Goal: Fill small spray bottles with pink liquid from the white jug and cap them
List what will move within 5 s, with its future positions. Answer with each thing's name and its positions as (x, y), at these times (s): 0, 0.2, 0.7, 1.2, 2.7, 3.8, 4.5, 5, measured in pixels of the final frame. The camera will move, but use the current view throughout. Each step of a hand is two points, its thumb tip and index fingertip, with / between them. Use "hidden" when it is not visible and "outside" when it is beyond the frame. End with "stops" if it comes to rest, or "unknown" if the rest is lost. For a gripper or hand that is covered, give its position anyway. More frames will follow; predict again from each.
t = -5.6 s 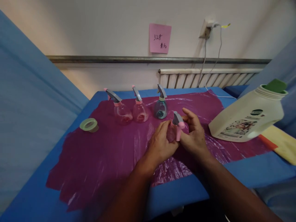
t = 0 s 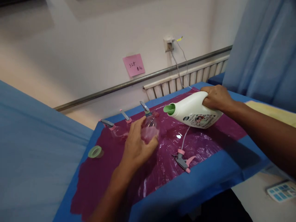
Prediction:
white jug with green spout: (195, 112) (194, 112) (192, 113) (191, 114) (189, 115) hidden (189, 116) (188, 115)
left hand: (153, 137)/(147, 118) (152, 133)/(147, 115) (149, 135)/(150, 118) (145, 135)/(148, 120) (146, 136)/(148, 123) (147, 135)/(151, 122) stops
right hand: (200, 98)/(201, 96) (197, 99)/(198, 97) (193, 101)/(193, 99) (192, 101)/(191, 100) (188, 102)/(187, 101) unknown

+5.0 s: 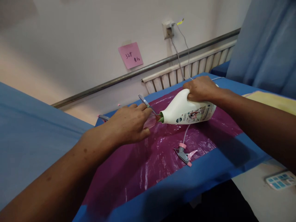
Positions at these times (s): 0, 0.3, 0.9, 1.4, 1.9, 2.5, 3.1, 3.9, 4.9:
clear pink spray bottle body: (150, 121) (150, 121) (151, 119) (156, 118) (157, 117) (150, 115) (154, 121) (156, 134) (160, 134)
grey and pink spray head with tube: (184, 155) (184, 155) (184, 155) (184, 155) (184, 155) (184, 155) (184, 155) (184, 155) (174, 121)
white jug with green spout: (189, 109) (190, 108) (190, 107) (192, 107) (194, 106) (197, 105) (205, 102) (192, 104) (192, 104)
left hand: (147, 129)/(151, 116) (147, 128)/(151, 116) (147, 126)/(152, 115) (153, 123)/(156, 118) (157, 122)/(157, 118) (148, 124)/(154, 109) (156, 129)/(151, 107) (162, 140)/(153, 125) (164, 139)/(156, 126)
right hand: (187, 95)/(187, 93) (186, 95)/(186, 94) (186, 95)/(186, 93) (185, 95)/(186, 93) (187, 95)/(187, 93) (192, 92)/(192, 91) (208, 87)/(206, 87) unknown

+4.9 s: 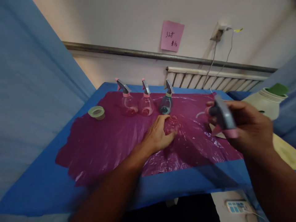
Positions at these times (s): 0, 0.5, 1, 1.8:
grey and pink spray head with tube: (222, 116) (240, 102) (181, 114) (175, 116)
right hand: (207, 121)/(213, 109) (202, 107)/(211, 97) (173, 122)/(174, 116) (170, 122)/(178, 113)

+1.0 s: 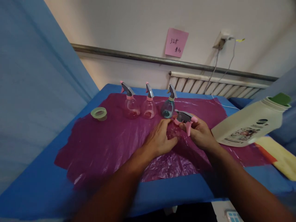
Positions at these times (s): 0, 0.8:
grey and pink spray head with tube: (185, 119) (178, 120)

